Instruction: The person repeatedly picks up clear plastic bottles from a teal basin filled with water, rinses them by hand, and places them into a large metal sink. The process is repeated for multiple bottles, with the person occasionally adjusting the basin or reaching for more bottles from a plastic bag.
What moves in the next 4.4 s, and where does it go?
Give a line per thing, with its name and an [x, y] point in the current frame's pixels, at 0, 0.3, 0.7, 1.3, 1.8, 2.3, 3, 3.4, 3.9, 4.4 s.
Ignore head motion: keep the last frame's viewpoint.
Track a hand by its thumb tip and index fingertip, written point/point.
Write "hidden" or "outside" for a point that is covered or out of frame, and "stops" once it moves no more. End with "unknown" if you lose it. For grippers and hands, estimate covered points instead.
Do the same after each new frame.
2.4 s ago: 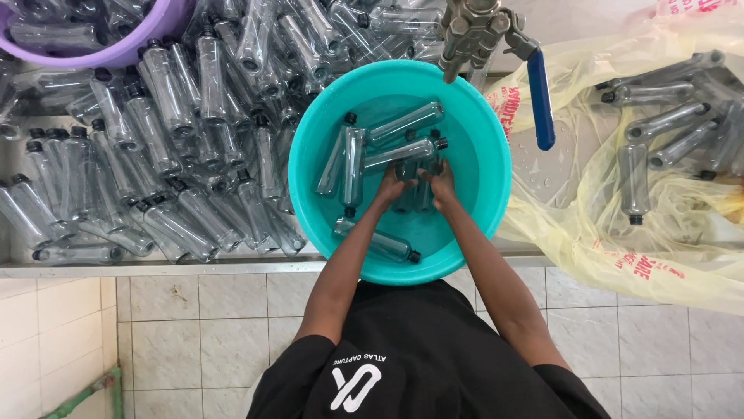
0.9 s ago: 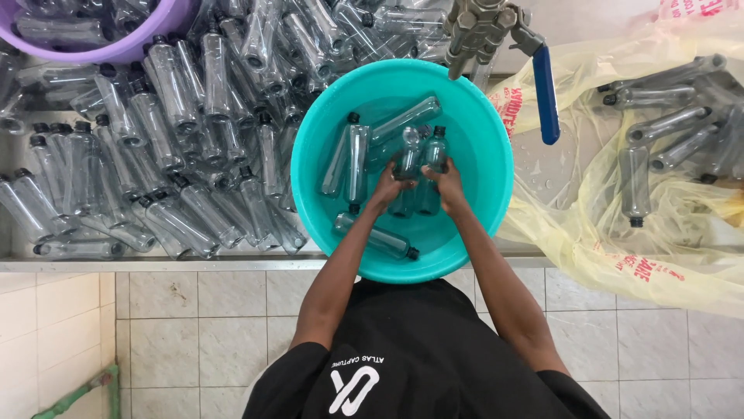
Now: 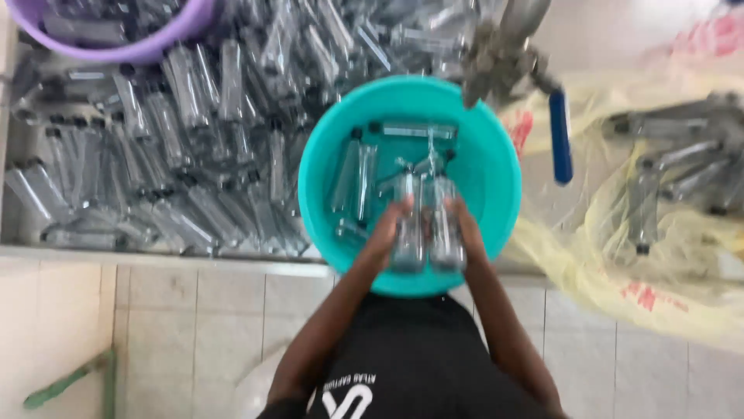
clear plastic bottle with black neck: [407, 221] [402, 234] [407, 246] [407, 250] [401, 255] [397, 254] [393, 251] [362, 246] [312, 222] [289, 211]
clear plastic bottle with black neck: [445, 223] [440, 236] [446, 253] [450, 251] [439, 256] [432, 252] [432, 256] [406, 248] [361, 223] [340, 212]
left hand: [413, 206]/[414, 210] [404, 212]/[419, 228] [405, 224]/[424, 243] [402, 222]/[424, 236] [399, 231]/[395, 219] [391, 230]/[412, 242] [382, 221]/[415, 232] [343, 218]/[382, 226] [290, 195]/[338, 206] [270, 187]/[318, 191]
right hand: [450, 205]/[430, 218] [445, 216]/[428, 224] [448, 227]/[427, 240] [440, 223]/[423, 228] [425, 231]/[435, 213] [421, 225]/[412, 243] [437, 227]/[418, 229] [441, 230]/[422, 230] [451, 239]/[435, 233] [453, 238]/[436, 236]

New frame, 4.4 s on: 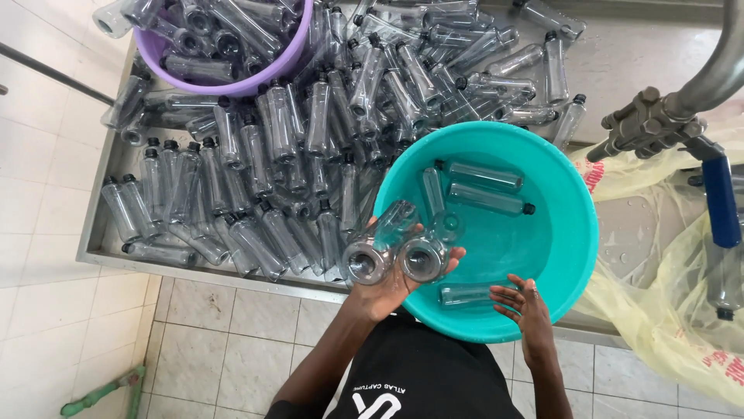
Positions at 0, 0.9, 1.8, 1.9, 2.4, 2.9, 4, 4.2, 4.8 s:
clear plastic bottle with black neck: [380, 242] [313, 111] [319, 124] stops
clear plastic bottle with black neck: [430, 247] [347, 93] [347, 109] stops
clear plastic bottle with black neck: [480, 175] [480, 175] [472, 186] [485, 190] [501, 210] [494, 214] [493, 218] [492, 218] [502, 230]
clear plastic bottle with black neck: [491, 199] [491, 199] [473, 219] [475, 225] [454, 217] [467, 219] [466, 220] [466, 220] [471, 226]
left hand: [371, 218]/[420, 226] [363, 99]/[335, 69] [471, 232]/[471, 209] [463, 235]/[468, 209] [464, 216]/[439, 206] [475, 216]/[455, 202] [475, 215]/[454, 201] [476, 215]/[454, 201] [472, 218]/[463, 212]
right hand: [530, 280]/[507, 276] [522, 285]/[518, 276] [484, 201]/[485, 172] [492, 205]/[497, 176] [487, 220]/[501, 204] [481, 221]/[496, 210] [476, 224]/[494, 213] [477, 225]/[493, 214] [488, 230]/[490, 222]

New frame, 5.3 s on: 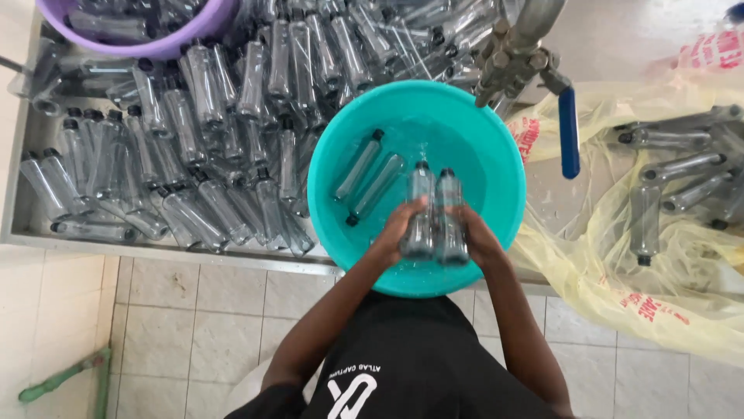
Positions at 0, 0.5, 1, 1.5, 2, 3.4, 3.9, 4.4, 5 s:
clear plastic bottle with black neck: [375, 189] [375, 189] [375, 189] [375, 189] [375, 189] [375, 189] [375, 189] [375, 189] [363, 171]
clear plastic bottle with black neck: [450, 218] [456, 237] [459, 248] [447, 240] [444, 246] [410, 194] [382, 191] [348, 175] [274, 196]
clear plastic bottle with black neck: [418, 212] [408, 230] [405, 245] [401, 247] [395, 261] [345, 211] [328, 199] [300, 180] [240, 199]
clear plastic bottle with black neck: [645, 223] [645, 223] [645, 223] [645, 223] [645, 223] [623, 195] [454, 195] [430, 186] [414, 193]
left hand: [429, 198]/[432, 203] [411, 213]/[395, 198] [405, 228]/[405, 218] [398, 231]/[414, 239] [396, 241]/[417, 256] [363, 202]/[389, 177] [329, 188]/[368, 164] [294, 174]/[325, 154] [209, 190]/[236, 173]
right hand: [443, 201]/[436, 202] [459, 209]/[436, 217] [461, 225]/[438, 237] [451, 221]/[430, 230] [451, 227]/[429, 237] [627, 221]/[659, 210] [439, 192]/[445, 143] [416, 199]/[395, 187] [401, 209]/[399, 177]

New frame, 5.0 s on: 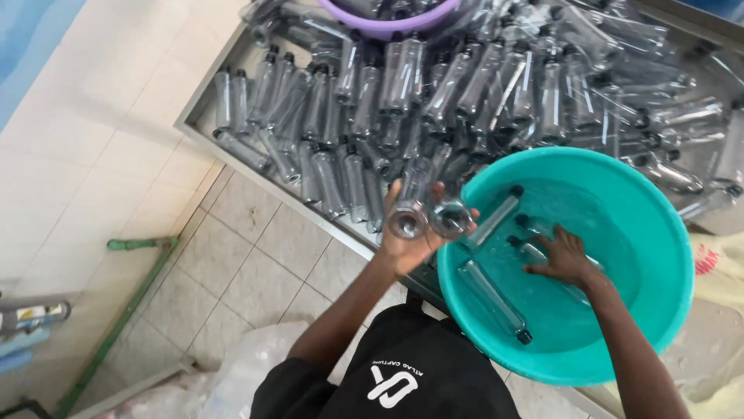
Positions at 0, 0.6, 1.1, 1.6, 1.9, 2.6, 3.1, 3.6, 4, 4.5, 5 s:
clear plastic bottle with black neck: [549, 235] [550, 233] [549, 214] [577, 221] [622, 244] [618, 283] [629, 290] [634, 292] stops
clear plastic bottle with black neck: [449, 214] [267, 36] [305, 51] stops
clear plastic bottle with black neck: [410, 199] [233, 24] [273, 48] [283, 44] stops
clear plastic bottle with black neck: [546, 265] [552, 282] [551, 277] [555, 267] [566, 264] [547, 251] stops
left hand: [399, 182]/[436, 181] [283, 41]/[253, 43] [278, 6]/[260, 1] [347, 33]/[349, 42] [554, 283]/[538, 243] [554, 259]/[538, 235] [560, 260]/[537, 229] [558, 261]/[533, 229] [552, 257]/[533, 229] [555, 255]/[531, 226] [558, 261]/[536, 229]
right hand: [519, 272]/[529, 239] [535, 278]/[566, 262] [538, 273]/[568, 263] [543, 257]/[577, 253] [583, 247]/[589, 241] [558, 249]/[583, 245] [555, 250]/[578, 247] [559, 250]/[582, 246] [559, 248]/[585, 244] stops

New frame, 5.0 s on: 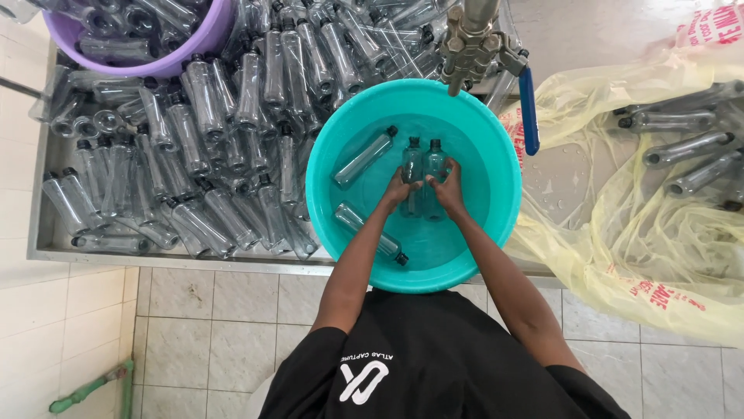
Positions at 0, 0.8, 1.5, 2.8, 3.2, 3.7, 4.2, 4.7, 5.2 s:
clear plastic bottle with black neck: [435, 179] [438, 182] [458, 206] [458, 245] [445, 232] [445, 243] [465, 242] [473, 240] [481, 226]
clear plastic bottle with black neck: [412, 177] [414, 176] [415, 174] [400, 231] [395, 225] [387, 231] [401, 242] [416, 251] [412, 248]
left hand: [430, 182]/[406, 165] [431, 179]/[407, 162] [429, 178]/[409, 160] [400, 217]/[420, 231] [393, 213]/[411, 226] [386, 215]/[405, 229] [401, 223]/[421, 234] [410, 228]/[437, 237] [399, 223]/[445, 226]
right hand: [426, 174]/[448, 157] [430, 175]/[454, 158] [456, 189]/[454, 184] [457, 213]/[429, 231] [454, 204]/[430, 218] [455, 214]/[429, 227] [469, 210]/[441, 222] [476, 212]/[445, 229] [490, 215]/[478, 202]

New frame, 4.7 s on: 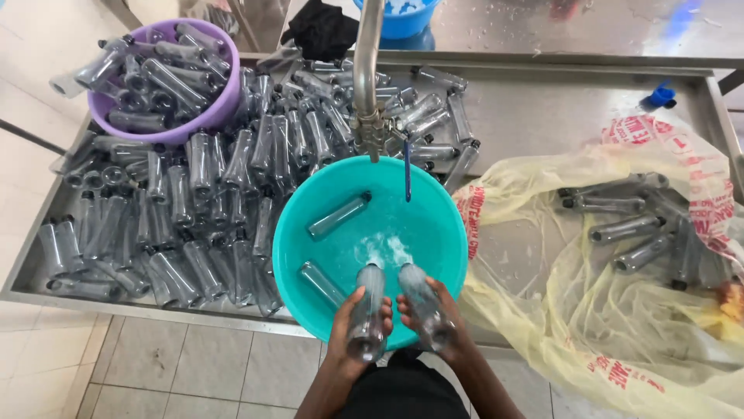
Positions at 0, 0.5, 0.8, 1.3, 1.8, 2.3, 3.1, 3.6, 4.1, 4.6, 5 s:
clear plastic bottle with black neck: [339, 215] [339, 215] [339, 215] [339, 215] [339, 215] [339, 215] [363, 222] [368, 232] stops
clear plastic bottle with black neck: [425, 306] [428, 291] [386, 288] [203, 268] [135, 164] hidden hidden hidden hidden hidden hidden
clear plastic bottle with black neck: [323, 286] [323, 286] [323, 286] [323, 286] [323, 286] [323, 286] [386, 241] [385, 226] stops
clear plastic bottle with black neck: [367, 312] [357, 305] [321, 293] [182, 267] [105, 151] hidden hidden hidden hidden hidden hidden
left hand: [363, 289]/[388, 299] [346, 280]/[389, 287] [310, 265]/[346, 280] [167, 250]/[210, 245] [122, 134]/[110, 147] [115, 153]/[113, 163] [372, 223]/[359, 207] [378, 230]/[359, 220] stops
right hand: [428, 279]/[401, 295] [436, 281]/[427, 269] [385, 266]/[352, 277] [252, 254]/[287, 241] [315, 272]/[332, 273] [356, 283]/[372, 277] [411, 243]/[400, 216] [380, 226]/[395, 228] [379, 231]/[393, 236] stops

